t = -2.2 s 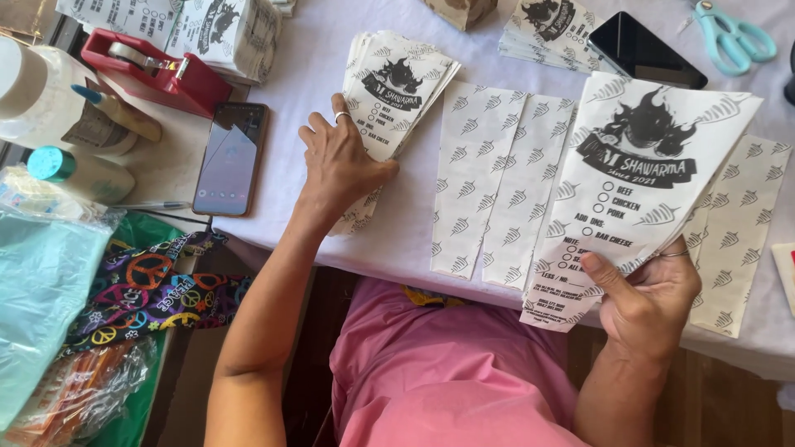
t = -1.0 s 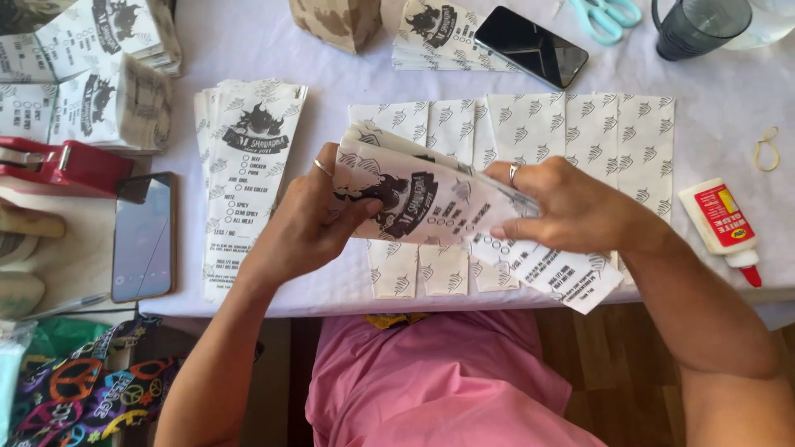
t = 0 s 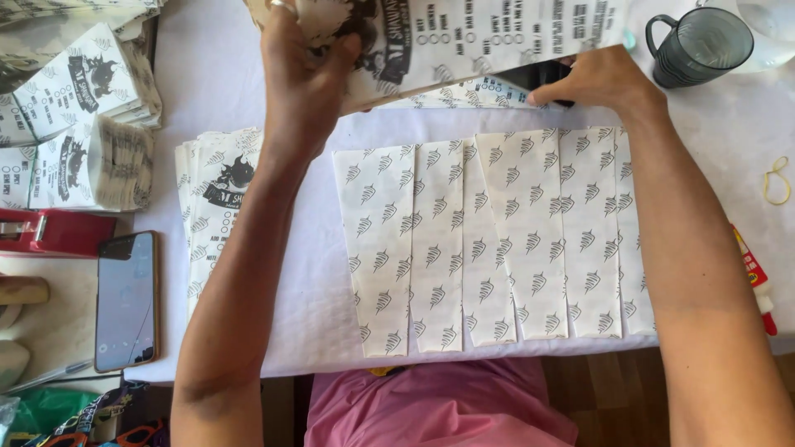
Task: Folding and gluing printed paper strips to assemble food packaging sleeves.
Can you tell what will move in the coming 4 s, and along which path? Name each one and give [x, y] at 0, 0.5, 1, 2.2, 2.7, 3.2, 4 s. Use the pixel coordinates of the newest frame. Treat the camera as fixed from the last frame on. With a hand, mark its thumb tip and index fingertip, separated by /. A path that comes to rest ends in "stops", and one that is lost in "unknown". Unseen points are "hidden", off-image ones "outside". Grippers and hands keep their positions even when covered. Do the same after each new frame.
thick stack of printed shawarma sleeves: [466, 37] [680, 22] [490, 58] hidden [390, 153] stops
black smartphone with dark screen: [540, 77] [590, 51] [654, 17] hidden hidden [460, 136] [460, 136]
single patterned paper sleeve: hidden hidden hidden hidden [221, 251] [225, 258] [329, 256]
left hand: [355, 39]/[320, 35] outside/[525, 10] [421, 53]/[414, 31] [374, 249]/[363, 231] [244, 316]/[212, 305] [213, 305]/[220, 315] [314, 309]/[290, 253]
right hand: [529, 100]/[572, 76] [623, 28]/[638, 7] [606, 32]/outside unknown

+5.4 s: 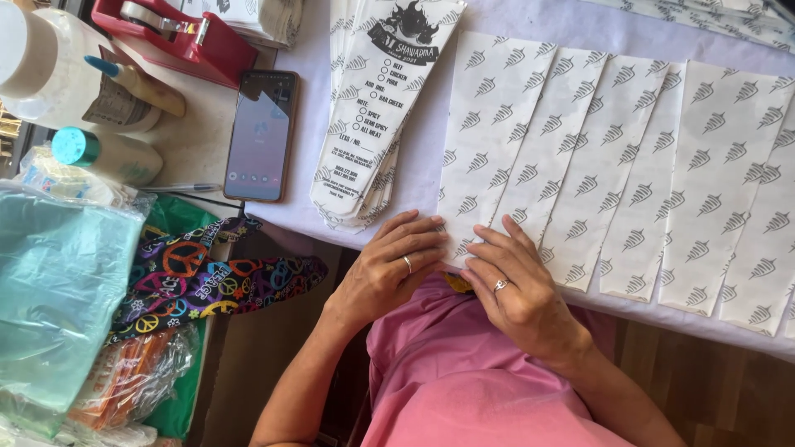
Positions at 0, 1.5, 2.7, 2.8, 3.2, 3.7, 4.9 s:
single patterned paper sleeve: hidden [380, 81] [415, 129] [415, 132] [433, 139] [429, 135] [424, 133]
left hand: [444, 261]/[448, 254] [375, 169]/[323, 94] [392, 187]/[395, 135] [392, 188]/[394, 139] [406, 186]/[409, 141] [411, 189]/[402, 182] [398, 235]/[396, 228]
right hand: [458, 270]/[465, 262] [470, 259]/[467, 259] [467, 259]/[467, 257] [467, 259]/[467, 256] [474, 256]/[456, 248] [474, 256]/[456, 244] [409, 240]/[417, 241]

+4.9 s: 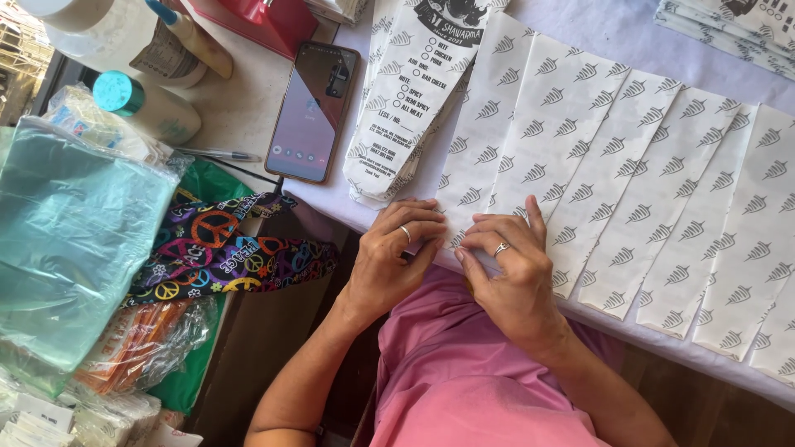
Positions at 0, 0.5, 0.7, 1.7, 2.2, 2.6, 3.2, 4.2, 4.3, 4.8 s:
left hand: [446, 238]/[446, 231] [429, 227]/[450, 230] [447, 244]/[475, 251] outside outside [780, 392]/outside outside [787, 356]/outside [784, 355]/outside outside
right hand: [455, 245]/[464, 247] [455, 246]/[462, 243] [497, 261]/[506, 251] outside outside outside outside outside outside outside

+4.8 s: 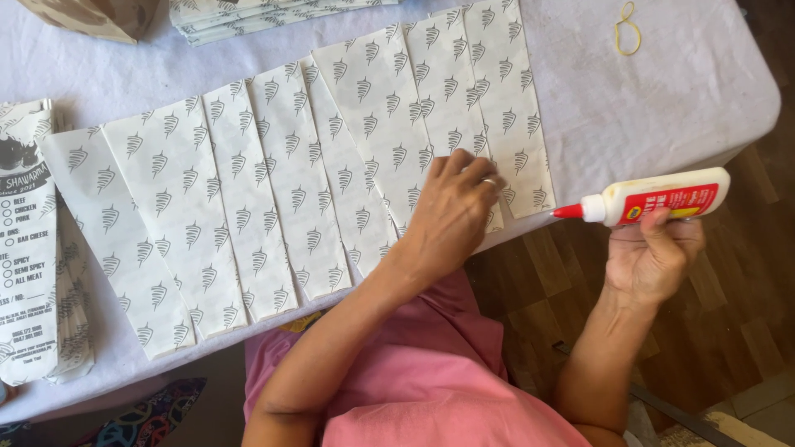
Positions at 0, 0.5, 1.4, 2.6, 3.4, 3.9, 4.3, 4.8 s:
white glue bottle with red label and nozzle: [661, 200] [577, 210] [539, 219] [486, 229] [486, 229] [545, 210] [463, 233] [464, 231]
left hand: [486, 192]/[501, 189] [475, 247]/[470, 217] [452, 220]/[473, 214] [427, 271]/[419, 241] [402, 243]/[419, 238] [384, 245]/[394, 239] [377, 281]/[366, 264] [380, 278]/[369, 259]
right hand: [655, 207]/[665, 186] [570, 221]/[596, 208] [539, 229]/[564, 210] [483, 246]/[514, 218] [483, 241]/[508, 217] [537, 224]/[555, 196] [457, 247]/[483, 224] [459, 248]/[483, 218]

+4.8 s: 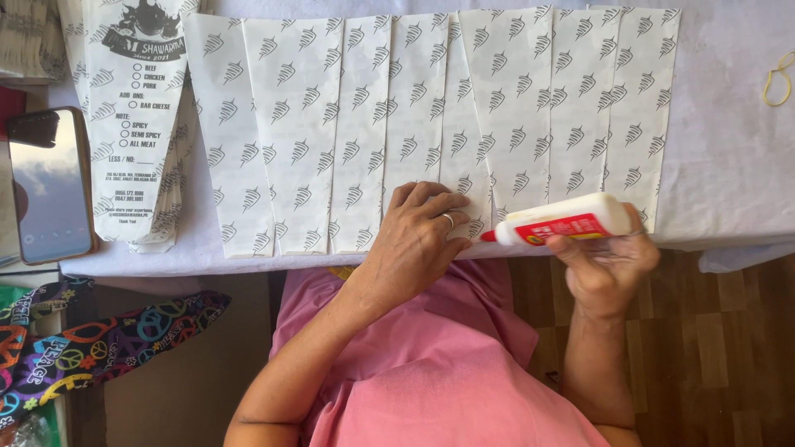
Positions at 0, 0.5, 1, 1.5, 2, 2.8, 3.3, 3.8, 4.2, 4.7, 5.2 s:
white glue bottle with red label and nozzle: [563, 223] [560, 227] [567, 229] [558, 227] [581, 224] [488, 230] [527, 225] [502, 226] [499, 219] [410, 226] [463, 225]
left hand: [469, 243]/[464, 222] [462, 221]/[468, 220] [464, 236]/[468, 224] [455, 228]/[465, 220] [445, 217]/[465, 217] [407, 265]/[410, 231] [410, 248]/[410, 227] [393, 227]/[409, 227] [359, 229]/[357, 227] [351, 269]/[354, 232] [355, 255]/[354, 231]
right hand: [553, 238]/[587, 216] [550, 240]/[584, 227] [561, 240]/[591, 227] [550, 240]/[583, 220] [574, 234]/[601, 213] [483, 247]/[516, 222] [516, 240]/[554, 216] [493, 242]/[529, 217] [492, 233]/[523, 209] [409, 244]/[436, 216] [457, 241]/[491, 215]

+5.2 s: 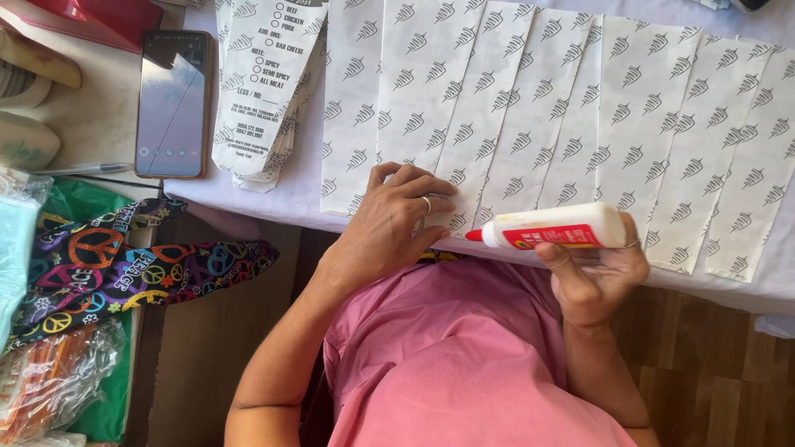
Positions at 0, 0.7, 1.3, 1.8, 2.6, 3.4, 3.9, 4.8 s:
white glue bottle with red label and nozzle: [553, 230] [577, 224] [488, 200] [450, 200] [479, 204] [406, 185] [445, 179] [603, 178]
left hand: [446, 236]/[452, 212] [423, 201]/[443, 205] [394, 229]/[403, 207] [387, 232]/[397, 204] [374, 206]/[397, 203] [327, 226]/[341, 194] [332, 218]/[343, 190] [318, 218]/[351, 192]
right hand: [544, 244]/[586, 226] [565, 236]/[599, 214] [482, 224]/[519, 197] [448, 222]/[481, 194] [474, 223]/[509, 195] [401, 204]/[429, 176] [436, 202]/[467, 172] [612, 198]/[625, 175]

